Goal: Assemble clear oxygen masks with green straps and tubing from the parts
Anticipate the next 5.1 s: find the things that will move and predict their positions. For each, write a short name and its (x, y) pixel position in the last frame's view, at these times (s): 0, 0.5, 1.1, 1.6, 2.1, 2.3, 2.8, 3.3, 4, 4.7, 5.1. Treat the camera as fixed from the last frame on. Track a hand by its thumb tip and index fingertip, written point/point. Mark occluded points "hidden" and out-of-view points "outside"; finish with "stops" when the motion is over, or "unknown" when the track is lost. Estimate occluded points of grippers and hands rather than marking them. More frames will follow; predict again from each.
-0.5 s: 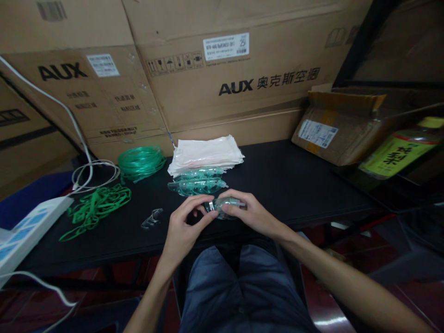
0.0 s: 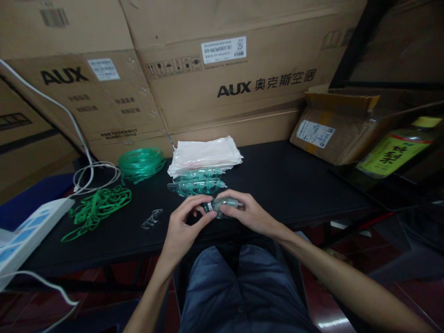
clear oxygen mask: (223, 206) (223, 207) (222, 207) (222, 207) (217, 213) (219, 210) (219, 208) (216, 201) (213, 204) stops
left hand: (214, 213)/(213, 201) (214, 213)/(213, 201) (213, 213)/(213, 201) (211, 209)/(211, 201) (207, 207)/(208, 200) (210, 208)/(211, 201) (207, 204)/(203, 198) (204, 202)/(205, 194) (205, 200)/(207, 197) (206, 203)/(209, 201) (206, 205)/(210, 203)
right hand: (219, 208)/(215, 205) (220, 210)/(215, 205) (220, 214)/(215, 206) (219, 215)/(217, 203) (208, 200)/(208, 218) (211, 207)/(213, 210) (208, 217)/(214, 203) (209, 213)/(216, 193) (211, 207)/(211, 201) stops

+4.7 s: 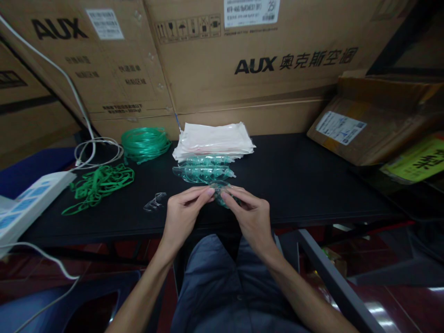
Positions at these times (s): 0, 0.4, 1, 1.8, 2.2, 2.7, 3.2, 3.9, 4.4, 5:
clear oxygen mask: (220, 194) (220, 194) (221, 196) (227, 200) (229, 207) (225, 197) stops
green elastic strap: hidden hidden hidden hidden hidden hidden hidden hidden (88, 183) (76, 97)
left hand: (214, 191)/(217, 190) (214, 193)/(218, 191) (213, 193)/(218, 193) (217, 194)/(216, 186) (216, 199)/(217, 211) (214, 194)/(216, 203) (219, 197)/(223, 203) (156, 183)/(159, 193) (108, 182)/(111, 182) (36, 61)/(35, 60)
right hand: (222, 196)/(220, 188) (221, 197)/(219, 190) (221, 196)/(218, 190) (226, 193)/(222, 196) (228, 187)/(225, 194) (222, 209)/(219, 187) (221, 207)/(218, 188) (225, 200)/(220, 189) (225, 203)/(219, 192) (225, 203)/(219, 192)

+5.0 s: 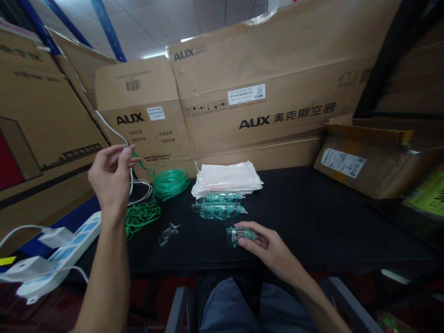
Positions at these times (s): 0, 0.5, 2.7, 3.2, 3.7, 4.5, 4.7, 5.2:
clear oxygen mask: (240, 236) (252, 224) hidden hidden (252, 228) (253, 226) (256, 230) (253, 237)
green elastic strap: (141, 163) (229, 214) hidden hidden hidden (227, 230) (229, 224) (234, 226)
metal nose clip: (234, 235) (255, 214) hidden hidden (247, 219) (247, 217) (249, 220) (246, 231)
left hand: (129, 150)/(126, 147) (231, 236)/(233, 235) unknown
right hand: (238, 240)/(233, 228) (256, 217)/(248, 220) unknown

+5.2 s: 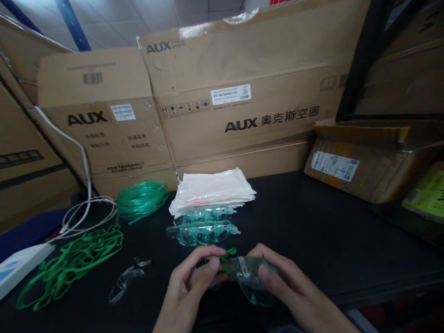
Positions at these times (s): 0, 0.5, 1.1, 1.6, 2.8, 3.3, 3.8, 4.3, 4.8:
clear oxygen mask: (253, 278) (258, 276) (251, 258) (248, 263) (248, 271) (235, 262) (236, 265) (236, 267) (232, 265)
green elastic strap: (225, 262) (224, 254) (224, 257) (219, 253) (222, 259) (217, 263) (229, 277) (231, 274) (234, 273)
metal nose clip: (243, 267) (248, 263) (244, 248) (239, 255) hidden hidden hidden hidden hidden
left hand: (221, 255)/(226, 256) (235, 272)/(236, 263) (233, 268)/(234, 275) (235, 278)/(238, 283) (238, 287)/(241, 294) (242, 286)/(243, 277) (239, 288)/(238, 271) (231, 285)/(241, 270) (225, 278)/(231, 265)
right hand: (254, 267)/(245, 285) (256, 263)/(246, 279) (254, 250)/(247, 262) (245, 262)/(243, 263) (241, 300)/(250, 270) (245, 275)/(244, 260) (246, 273)/(243, 286) (257, 265)/(254, 281) (265, 253)/(262, 265)

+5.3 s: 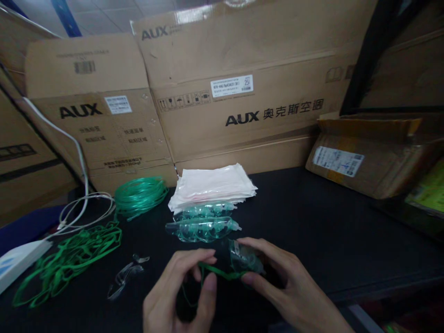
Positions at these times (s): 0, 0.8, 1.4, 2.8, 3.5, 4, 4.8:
clear oxygen mask: (244, 258) (243, 263) (249, 269) (247, 274) (248, 287) (246, 292) (241, 298)
green elastic strap: (219, 272) (214, 273) (219, 275) (225, 281) (227, 293) (227, 296) (228, 306)
left hand: (207, 270)/(211, 253) (207, 264)/(203, 274) (215, 265)/(209, 271) (220, 272)/(229, 272) (225, 278)/(233, 276) (225, 278)/(233, 277) (233, 286)/(239, 277)
right hand: (240, 273)/(233, 245) (240, 285)/(235, 256) (246, 288)/(250, 262) (245, 297)/(239, 274) (238, 312)/(236, 281) (243, 306)/(233, 285) (244, 279)/(233, 276)

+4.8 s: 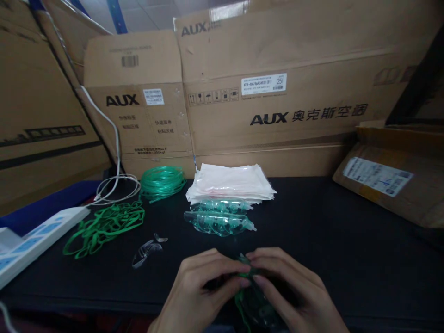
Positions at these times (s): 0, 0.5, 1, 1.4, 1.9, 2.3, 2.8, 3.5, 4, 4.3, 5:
clear oxygen mask: (254, 294) (237, 279) (242, 286) (250, 292) (250, 290) (248, 288) (244, 283) (254, 265) (261, 260) (262, 266) (265, 260)
green elastic strap: (241, 298) (233, 276) (238, 280) (238, 286) (240, 284) (239, 286) (249, 283) (248, 287) (239, 265) (239, 257) (243, 269)
left hand: (246, 282)/(254, 274) (248, 289)/(247, 271) (241, 290)/(248, 273) (239, 289)/(247, 276) (243, 292)/(250, 270) (245, 293)/(250, 275) (237, 294)/(246, 278) (246, 288)/(254, 282) (249, 287)/(252, 288) (257, 297)/(256, 290) (228, 267)/(239, 268)

